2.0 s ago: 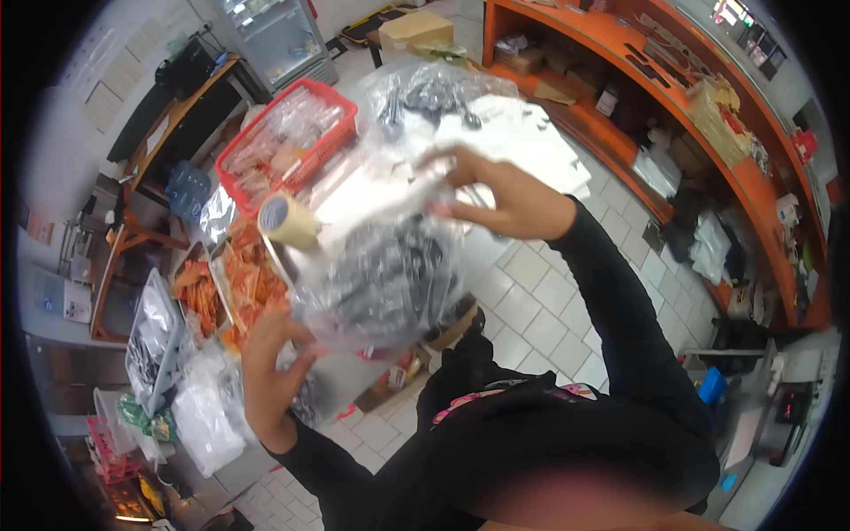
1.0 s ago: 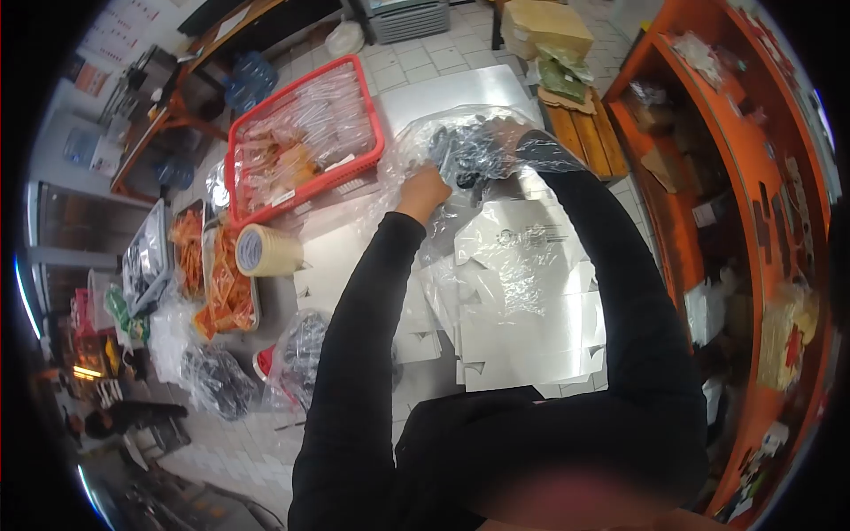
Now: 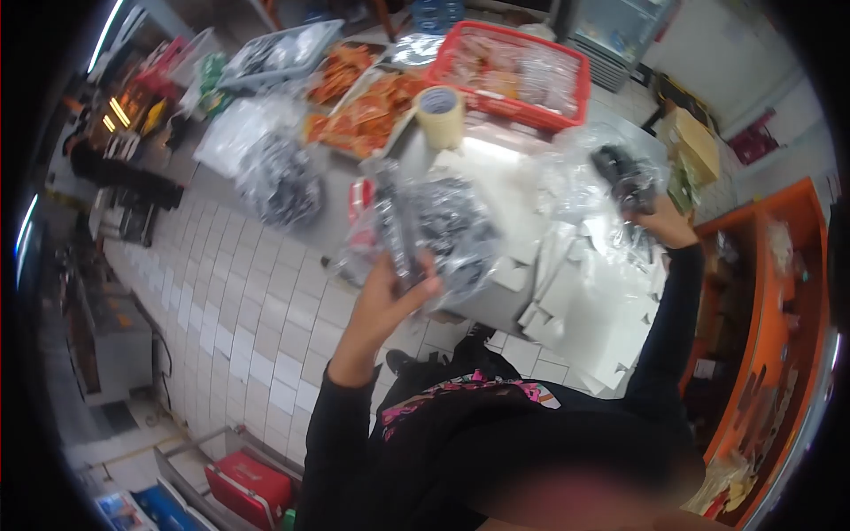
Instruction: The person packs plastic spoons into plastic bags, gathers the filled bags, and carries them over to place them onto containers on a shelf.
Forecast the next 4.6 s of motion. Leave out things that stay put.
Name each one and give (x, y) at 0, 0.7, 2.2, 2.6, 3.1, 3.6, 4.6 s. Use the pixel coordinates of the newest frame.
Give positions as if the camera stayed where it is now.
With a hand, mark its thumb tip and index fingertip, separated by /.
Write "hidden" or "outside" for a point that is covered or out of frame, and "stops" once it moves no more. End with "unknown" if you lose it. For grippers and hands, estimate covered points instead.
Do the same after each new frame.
knotted clear bag of black spoons: (449, 236) (449, 236) (449, 236) (449, 236) (449, 236) (449, 236) (417, 236)
bunch of wrapped black spoons: (394, 228) (177, 315) (233, 49) (256, 46) (261, 52) stops
left hand: (435, 284)/(424, 257) (195, 340)/(195, 319) (215, 66)/(216, 54) (246, 56)/(247, 45) (230, 55)/(233, 47) (179, 146)/(177, 128) (333, 182)/(346, 183)
right hand: (625, 216)/(625, 194) (204, 344)/(202, 319) (229, 63)/(256, 41) (247, 59)/(260, 45) (215, 87)/(222, 80) (178, 191)/(183, 184) (472, 250)/(480, 245)

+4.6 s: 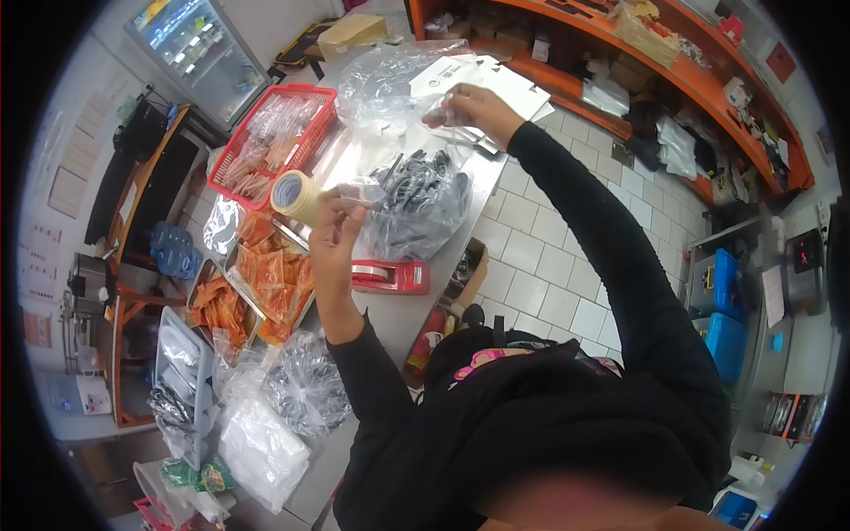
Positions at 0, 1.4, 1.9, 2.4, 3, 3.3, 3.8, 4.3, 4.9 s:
knotted clear bag of black spoons: (414, 202) (444, 183) (460, 185) (456, 185) (451, 200) (457, 207) (463, 210) (463, 201) (608, 291)
knotted clear bag of black spoons: (308, 382) (308, 382) (308, 382) (308, 382) (308, 382) (308, 382) (308, 382) (308, 382) (341, 376)
left hand: (362, 209)/(365, 204) (480, 168)/(476, 145) (462, 186)/(463, 188) (479, 182)/(472, 192) (457, 177)/(453, 177) (495, 182)/(492, 171) (491, 201)/(486, 194) (388, 284)/(351, 291) (303, 394)/(297, 390)
right hand: (445, 100)/(440, 106) (462, 157)/(449, 144) (470, 154)/(461, 158) (440, 132)/(446, 129) (480, 163)/(469, 162) (487, 171)/(467, 166) (487, 176)/(476, 176) (496, 155)/(492, 152) (634, 269)/(632, 270)

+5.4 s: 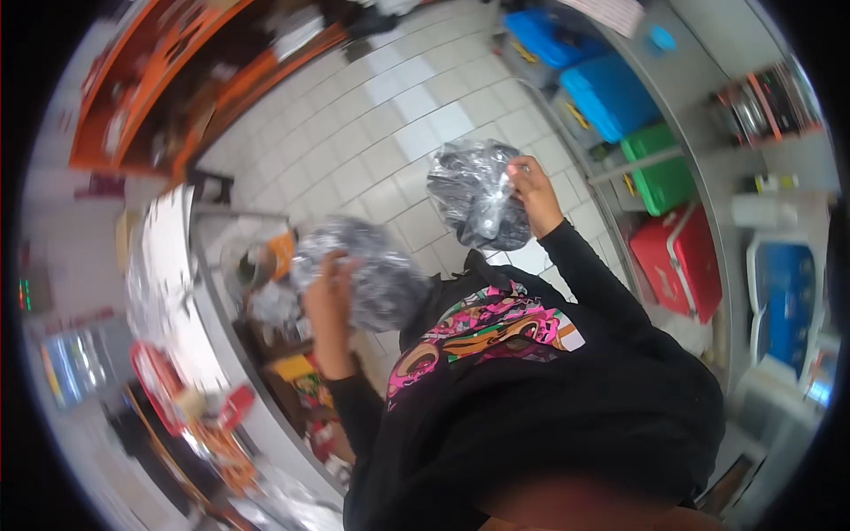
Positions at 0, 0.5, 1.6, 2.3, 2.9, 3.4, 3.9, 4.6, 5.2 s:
knotted clear bag of black spoons: (478, 194) (533, 103) (480, 115) (605, 67) (593, 80) hidden hidden hidden hidden
knotted clear bag of black spoons: (361, 273) (451, 142) (476, 166) (611, 114) hidden hidden hidden hidden hidden
light blue bin lid: (611, 96) (611, 96) (613, 61) (641, 76) (614, 71) (598, 76) stops
left hand: (352, 265)/(340, 251) (516, 133)/(512, 114) (478, 118)/(469, 128) (615, 65)/(606, 67) (530, 145)/(527, 139) (478, 163)/(477, 166) (490, 134)/(493, 140) (463, 174)/(465, 179) (488, 101)/(492, 106)
right hand: (513, 168)/(511, 164) (528, 100)/(521, 99) (636, 93)/(644, 91) (659, 100)/(665, 103) (623, 103)/(630, 103) (600, 127)/(602, 118) (515, 116)/(516, 122) (545, 26)/(542, 39) (565, 8)/(568, 7)

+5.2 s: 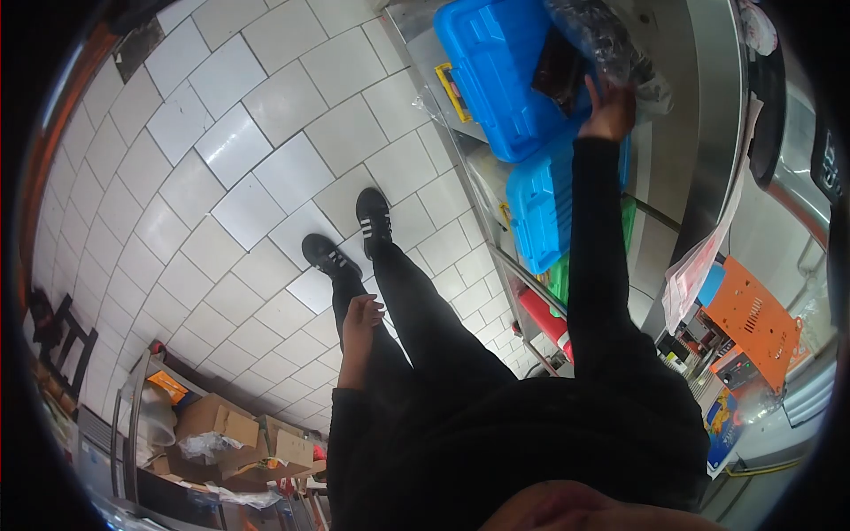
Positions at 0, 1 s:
large flat pack of black cutlery: (608, 46) (495, 98)
left hand: (369, 301)/(373, 298) (392, 258)/(397, 255)
right hand: (618, 87)/(619, 76) (595, 98)/(598, 105)

